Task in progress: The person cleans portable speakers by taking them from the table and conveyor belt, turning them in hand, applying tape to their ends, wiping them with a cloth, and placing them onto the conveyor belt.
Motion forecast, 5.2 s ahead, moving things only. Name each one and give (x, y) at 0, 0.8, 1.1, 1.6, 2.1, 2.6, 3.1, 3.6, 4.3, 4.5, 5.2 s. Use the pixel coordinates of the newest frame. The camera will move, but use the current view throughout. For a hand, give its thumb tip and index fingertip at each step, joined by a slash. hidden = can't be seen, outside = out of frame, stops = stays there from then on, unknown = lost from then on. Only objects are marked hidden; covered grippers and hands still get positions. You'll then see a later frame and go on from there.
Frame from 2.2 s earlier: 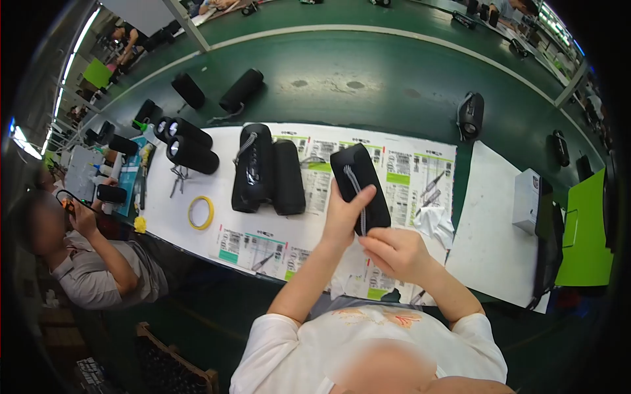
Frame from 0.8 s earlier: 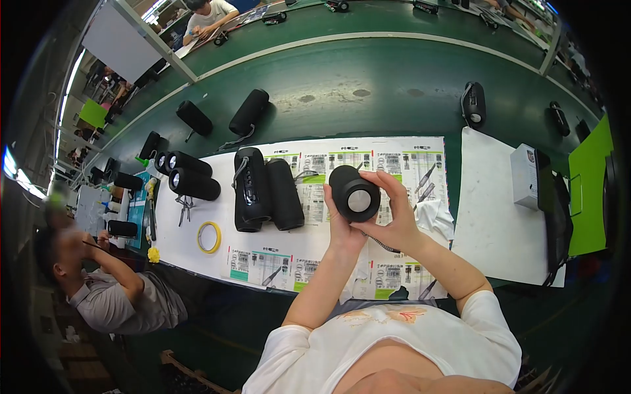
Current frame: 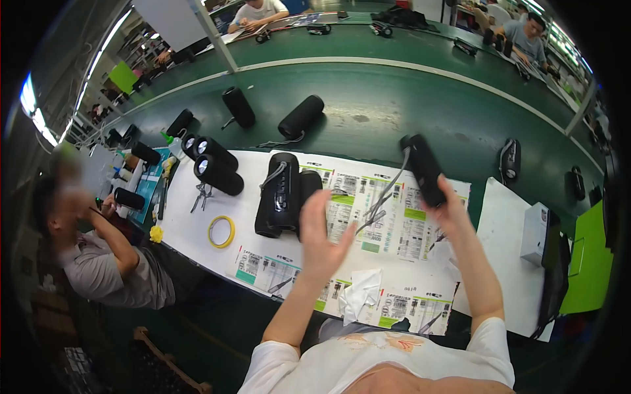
black portable speaker: (424, 170) (529, 171) stops
black portable speaker: (283, 190) (306, 196) (372, 203) (392, 214) (394, 207) (405, 221) (383, 194) (390, 193) (412, 253) (406, 239) (381, 204)
left hand: (350, 224)/(328, 190) (324, 227)/(281, 209) (378, 237)/(342, 215) (369, 210)/(383, 204) (375, 224)/(392, 220) (397, 239)/(393, 208) (358, 203)/(389, 205) (388, 225)/(373, 190) (424, 262)/(423, 231) (420, 254)/(415, 221) (373, 192)/(375, 187)
right hand: (441, 177)/(431, 178) (397, 167)/(404, 144) (369, 208)/(377, 180) (390, 227)/(397, 191) (393, 232)/(409, 183) (401, 263)/(441, 218) (404, 217)/(403, 185) (379, 248)/(406, 193) (424, 214)/(396, 216) (418, 204)/(389, 209) (394, 250)/(420, 196)

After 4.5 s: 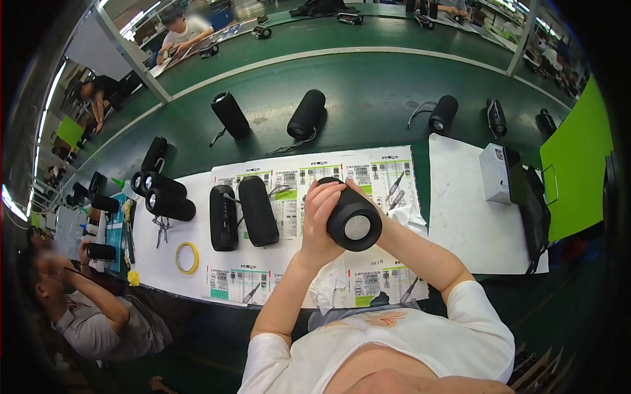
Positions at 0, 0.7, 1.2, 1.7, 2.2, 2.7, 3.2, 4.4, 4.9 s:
black portable speaker: (348, 215) (298, 194) (316, 207) (371, 119) (451, 91) stops
black portable speaker: (307, 114) (307, 114) (307, 114) (307, 114) (312, 103) (290, 107) (357, 187) (350, 184) (383, 189)
left hand: (364, 225)/(339, 194) (301, 179)/(305, 174) (307, 194)/(332, 180) (349, 174)/(353, 171) (348, 178)/(349, 177) (315, 163)/(313, 157) (323, 177)/(357, 174) (347, 193)/(334, 182) (347, 215)/(333, 186)
right hand: (352, 179)/(323, 191) (338, 228)/(351, 171) (330, 223)/(336, 179) (389, 146)/(378, 114) (353, 129)/(330, 107) (348, 110)/(353, 86) (341, 187)/(357, 152) (359, 206)/(361, 177) (401, 222)/(354, 213)

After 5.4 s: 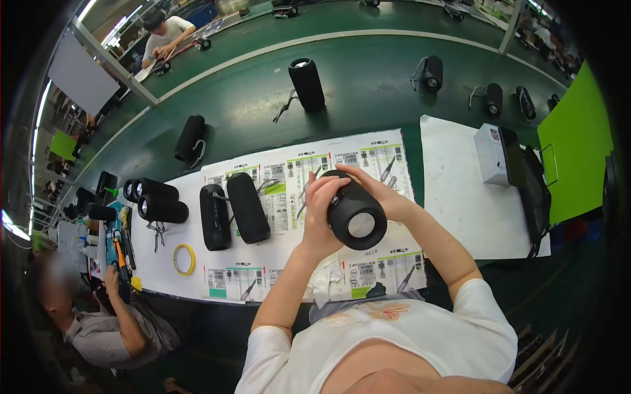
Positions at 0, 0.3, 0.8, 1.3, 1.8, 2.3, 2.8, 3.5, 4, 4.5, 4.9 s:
black portable speaker: (351, 210) (348, 204) (317, 180) (322, 177) (311, 169) (297, 172) (286, 172) (298, 182) (288, 186) stops
left hand: (364, 218)/(343, 183) (357, 213)/(325, 173) (300, 168)/(306, 163) (296, 168)/(322, 161) (283, 162)/(312, 154) (278, 174)/(306, 162) (257, 175)/(283, 156) (268, 183)/(299, 166) (265, 190)/(290, 171) (267, 190)/(296, 173) (263, 194)/(293, 176)
right hand: (351, 223)/(337, 166) (345, 222)/(336, 168) (350, 229)/(347, 176) (337, 214)/(339, 164) (338, 209)/(337, 168) (327, 209)/(331, 167) (341, 223)/(338, 180) (333, 186)/(324, 165) (338, 185)/(328, 170) (327, 186)/(325, 170) (327, 194)/(320, 170)

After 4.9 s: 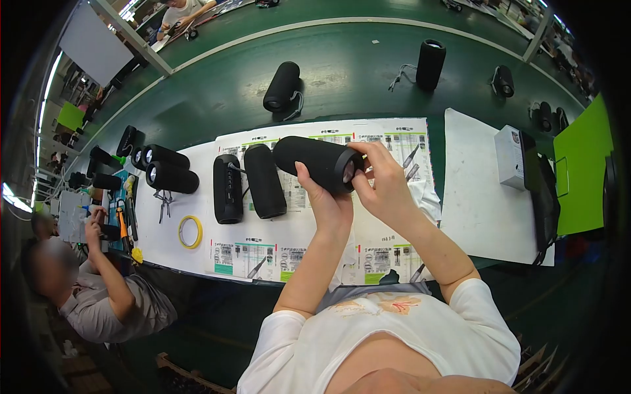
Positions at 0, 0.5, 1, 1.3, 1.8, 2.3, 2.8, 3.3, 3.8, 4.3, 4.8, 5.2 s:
black portable speaker: (318, 164) (324, 167) (322, 177) (340, 174) stops
black portable speaker: (430, 65) (430, 65) (430, 65) (430, 65) (430, 65) (438, 72) (412, 120) (391, 174) stops
black portable speaker: (282, 87) (282, 87) (282, 87) (282, 87) (282, 87) (282, 87) (282, 87) (297, 112) (290, 175) stops
yellow tape roll: (190, 231) (190, 231) (190, 231) (190, 231) (188, 228) (211, 199) (275, 83) (252, 120) (257, 194) (267, 235) (278, 231) (284, 232)
left hand: (291, 166)/(323, 150) (291, 168)/(326, 151) (303, 211)/(334, 206) (194, 241)/(185, 236) (198, 244)/(193, 240) (230, 216)/(219, 207) (317, 82)/(295, 79) (300, 137)/(279, 125) (256, 214)/(253, 206) (246, 254)/(231, 233) (258, 243)/(260, 227) (245, 242)/(255, 222)
right hand: (359, 172)/(355, 147) (347, 190)/(339, 149) (334, 192)/(318, 148) (357, 188)/(333, 143) (412, 108)/(421, 79) (430, 63)/(442, 46) (400, 107)/(402, 77) (378, 151)/(393, 138) (352, 229)/(342, 213) (287, 239)/(271, 205) (293, 253)/(274, 213) (307, 254)/(301, 243)

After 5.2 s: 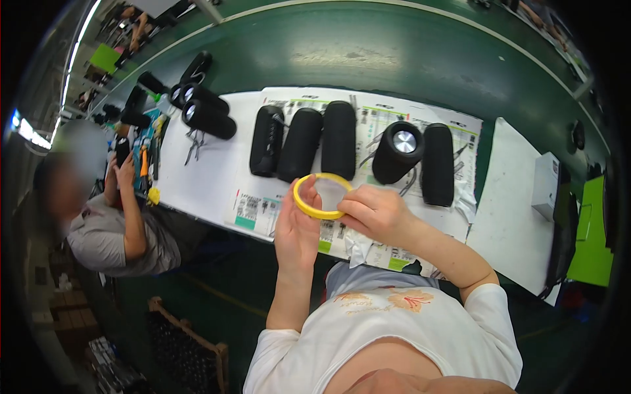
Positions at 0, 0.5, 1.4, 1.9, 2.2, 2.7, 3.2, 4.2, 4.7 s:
black portable speaker: (398, 153) (398, 153) (398, 153) (398, 153) (398, 153) (398, 153) (399, 155) (204, 184) (191, 183)
yellow tape roll: (323, 195) (355, 198) (350, 188) (358, 193) (304, 137) (324, 136) stops
small piece of yellow tape: hidden hidden hidden (384, 195) (368, 262) (421, 133) (417, 137) (176, 181) (166, 174)
left hand: (280, 197)/(295, 178) (362, 220)/(353, 187) (365, 210)/(357, 183) (364, 201)/(369, 193) (308, 142)/(310, 138) (383, 161)/(368, 108) (415, 173)/(386, 129) (209, 190)/(156, 196) (188, 181)/(159, 186)
right hand: (345, 223)/(343, 209) (361, 218)/(366, 205) (372, 207)/(377, 187) (392, 201)/(398, 196) (400, 250)/(392, 254) (419, 130)/(429, 122) (415, 135)/(421, 127) (173, 184)/(176, 170) (182, 174)/(190, 169)

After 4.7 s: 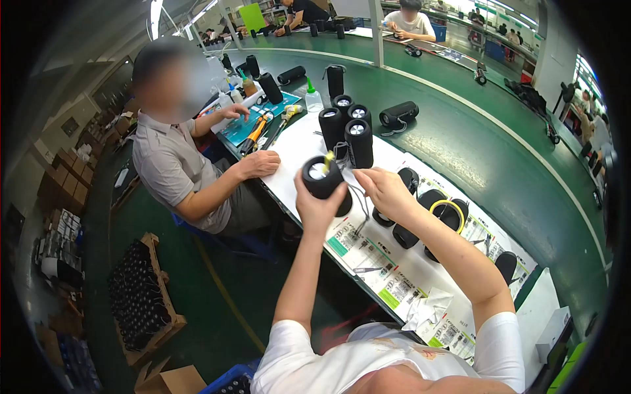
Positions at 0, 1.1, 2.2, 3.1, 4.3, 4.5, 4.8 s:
black portable speaker: (326, 184) (348, 124) stops
black portable speaker: (399, 115) (399, 115) (512, 173) (523, 259) (539, 251) stops
left hand: (344, 184)/(309, 165) (342, 114)/(330, 99) (505, 173)/(506, 140) (503, 310)/(504, 272) (527, 263)/(538, 229) (527, 266)/(537, 237) (533, 268)/(546, 231)
right hand: (358, 176)/(356, 177) (502, 260)/(501, 253) (515, 248)/(540, 220) (499, 290)/(514, 268) (529, 246)/(549, 233) (536, 249)/(554, 239) (533, 254)/(551, 235)

